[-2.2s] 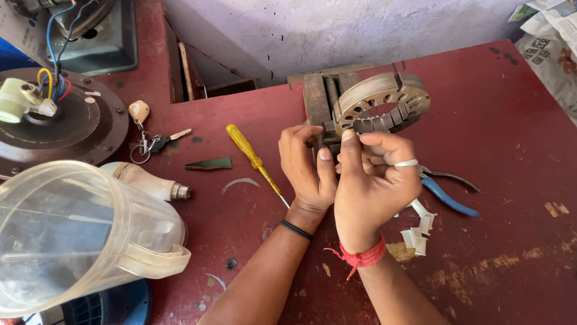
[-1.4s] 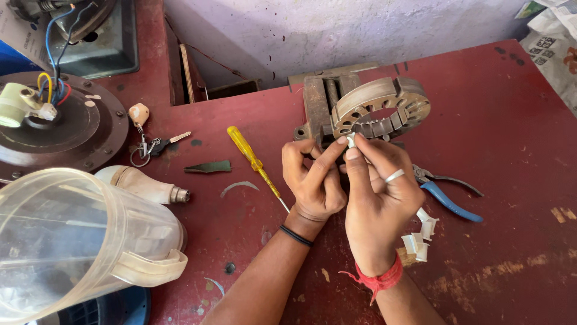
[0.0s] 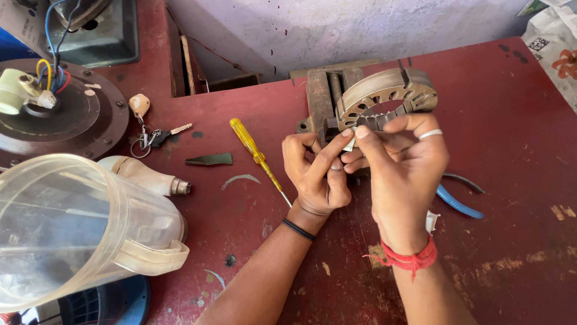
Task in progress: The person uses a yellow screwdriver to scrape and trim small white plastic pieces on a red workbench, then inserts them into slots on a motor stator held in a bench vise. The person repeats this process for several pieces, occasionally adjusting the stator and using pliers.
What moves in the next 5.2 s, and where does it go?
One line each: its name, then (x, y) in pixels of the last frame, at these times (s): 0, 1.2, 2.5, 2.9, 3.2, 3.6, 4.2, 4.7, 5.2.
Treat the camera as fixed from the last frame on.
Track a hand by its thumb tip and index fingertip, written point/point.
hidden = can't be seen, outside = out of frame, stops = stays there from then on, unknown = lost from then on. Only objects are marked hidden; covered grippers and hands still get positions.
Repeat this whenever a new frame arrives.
small white plastic slot liner: (350, 143) (351, 137) (363, 134) (372, 117) (381, 120) (367, 134) hidden hidden hidden
left hand: (342, 158)/(348, 132) (358, 149)/(349, 134) (359, 147)/(357, 129) (362, 142)/(367, 116) (372, 145)/(382, 116) (365, 143)/(364, 127) (354, 135)/(359, 127) (358, 138)/(363, 125) (361, 136)/(363, 130)
right hand: (363, 128)/(387, 125) (362, 144)/(361, 131) (363, 154)/(367, 137) (375, 135)/(375, 119) (381, 147)/(379, 131) (387, 154)/(385, 145) (353, 226)/(351, 222) (350, 231)/(349, 227) (351, 232)/(350, 224)

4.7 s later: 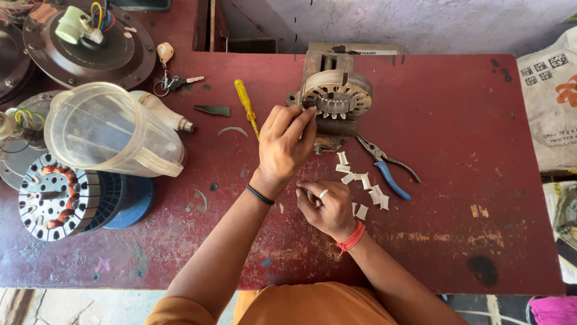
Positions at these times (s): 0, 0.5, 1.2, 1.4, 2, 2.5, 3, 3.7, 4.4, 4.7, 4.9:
left hand: (311, 118)/(312, 108) (313, 116)/(312, 112) (315, 113)/(313, 115) (314, 111)/(307, 111) (313, 124)/(307, 101) (313, 124)/(306, 67) (314, 118)/(310, 67) (307, 113)/(314, 80) (304, 108)/(310, 85) (302, 107)/(307, 82) (303, 94)/(311, 71)
right hand: (300, 189)/(300, 186) (301, 190)/(302, 185) (298, 191)/(299, 186) (297, 191)/(299, 187) (300, 187)/(302, 185) (301, 186)/(303, 184) (300, 185)/(302, 183) (315, 166)/(315, 161) (307, 114)/(319, 96) (315, 122)/(327, 101) (354, 118)/(368, 103)

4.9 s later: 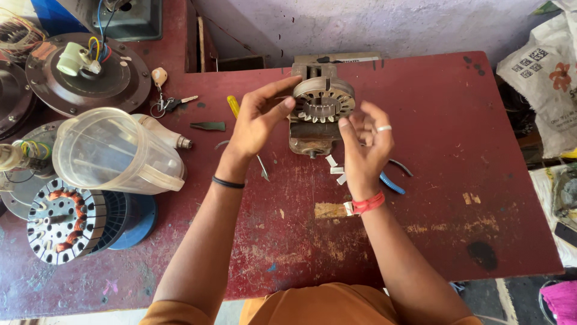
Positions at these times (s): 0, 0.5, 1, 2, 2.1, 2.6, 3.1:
yellow screwdriver: (235, 109) (235, 109) (235, 109) (222, 127) (226, 130) (238, 144) (253, 147)
bunch of white plastic pieces: (341, 178) (341, 178) (341, 178) (341, 178) (341, 178) (328, 190) hidden
left hand: (293, 102)/(298, 80) (294, 90)/(309, 82) (287, 95)/(301, 82) (247, 147)/(224, 127) (247, 149)/(225, 132) (247, 156)/(234, 145) (259, 161)/(263, 158)
right hand: (342, 120)/(354, 105) (341, 112)/(344, 95) (340, 114)/(339, 102) (371, 127)/(371, 126) (358, 138)/(358, 136) (302, 200)/(325, 158) (278, 194)/(290, 174)

